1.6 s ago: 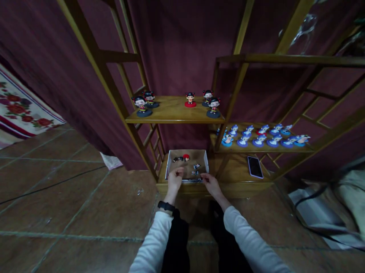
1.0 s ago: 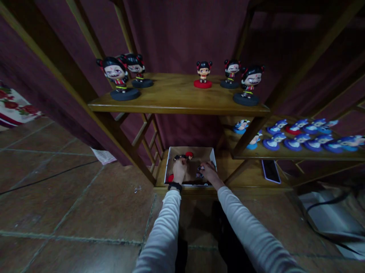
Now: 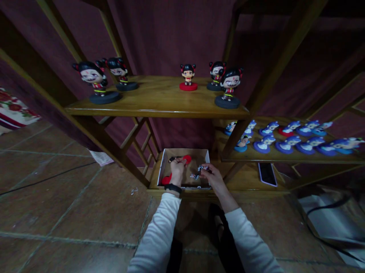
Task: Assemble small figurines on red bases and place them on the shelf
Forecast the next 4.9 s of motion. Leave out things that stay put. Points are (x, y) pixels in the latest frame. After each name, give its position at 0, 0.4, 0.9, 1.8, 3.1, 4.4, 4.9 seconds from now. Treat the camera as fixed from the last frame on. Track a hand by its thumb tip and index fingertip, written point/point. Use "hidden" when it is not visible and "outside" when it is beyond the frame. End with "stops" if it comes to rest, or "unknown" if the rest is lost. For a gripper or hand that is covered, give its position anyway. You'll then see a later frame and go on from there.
white-haired figurine in dark dress: (201, 170) (197, 172) (193, 172) (191, 175) (214, 226) (222, 237) (217, 234)
round red base: (187, 159) (190, 173) (188, 172) (188, 176) (207, 223) hidden hidden
left hand: (186, 161)/(185, 159) (190, 176)/(188, 174) (191, 172)/(191, 171) (190, 175)/(188, 177) (205, 226)/(208, 217) (212, 240)/(219, 225) (209, 238)/(215, 223)
right hand: (201, 170)/(202, 167) (196, 173)/(197, 169) (195, 172)/(193, 169) (193, 176)/(188, 174) (212, 230)/(209, 213) (217, 223)/(217, 206) (216, 219)/(216, 205)

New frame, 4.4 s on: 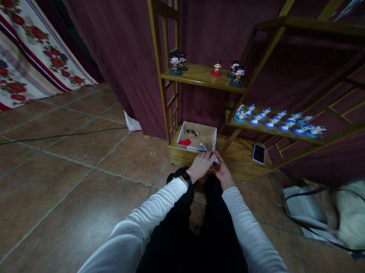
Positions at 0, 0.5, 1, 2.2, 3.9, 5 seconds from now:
white-haired figurine in dark dress: (216, 160) (214, 159) (214, 160) (214, 156) hidden (197, 61)
right hand: (214, 160)/(216, 153) (214, 159)/(215, 153) (214, 159)/(216, 152) (214, 159)/(215, 153) (211, 159)/(208, 155) (213, 157)/(209, 155)

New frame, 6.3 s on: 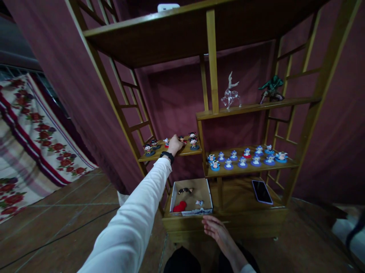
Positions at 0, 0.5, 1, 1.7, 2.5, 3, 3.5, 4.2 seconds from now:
left hand: (186, 143)/(180, 137) (173, 146)/(164, 141) (170, 146)/(166, 141) (170, 147)/(166, 142) (174, 144)/(166, 132) (186, 144)/(178, 134) (173, 144)/(165, 135) (178, 145)/(171, 138)

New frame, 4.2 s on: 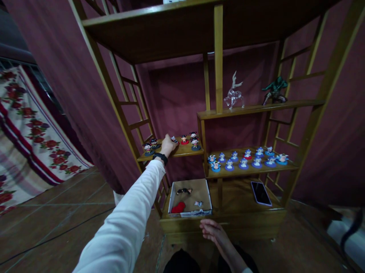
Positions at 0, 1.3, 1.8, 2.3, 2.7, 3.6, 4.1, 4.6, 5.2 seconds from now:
small white-haired figurine: (198, 204) (198, 204) (197, 199) (198, 194) (195, 192) (194, 193) stops
round red base: (181, 206) (181, 206) (184, 202) (190, 197) stops
left hand: (178, 145)/(171, 137) (176, 197)/(177, 195) (184, 202)/(184, 200) (190, 198)/(186, 199) (192, 195)/(189, 196) stops
right hand: (207, 226)/(202, 222) (199, 200)/(197, 200) (196, 200)/(196, 199) (198, 194)/(200, 194) (194, 193)/(197, 191) (193, 195)/(194, 192) stops

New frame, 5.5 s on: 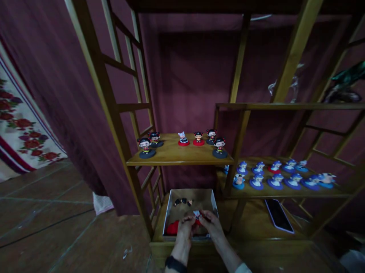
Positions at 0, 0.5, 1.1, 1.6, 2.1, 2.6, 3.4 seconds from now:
small white-haired figurine: (197, 215) (208, 241) (218, 267) (211, 261) (216, 261) (222, 266) (213, 262)
round red base: (197, 222) (209, 254) (211, 266) outside hidden hidden outside
left hand: (197, 217)/(193, 219) (212, 247)/(208, 242) outside/(217, 270) (214, 269)/(216, 267) outside/(215, 265) outside/(216, 266) (216, 269)/(212, 268)
right hand: (200, 218)/(199, 214) (213, 250)/(209, 242) outside/(220, 267) outside/(214, 265) outside/(217, 264) outside/(220, 261) outside/(216, 262)

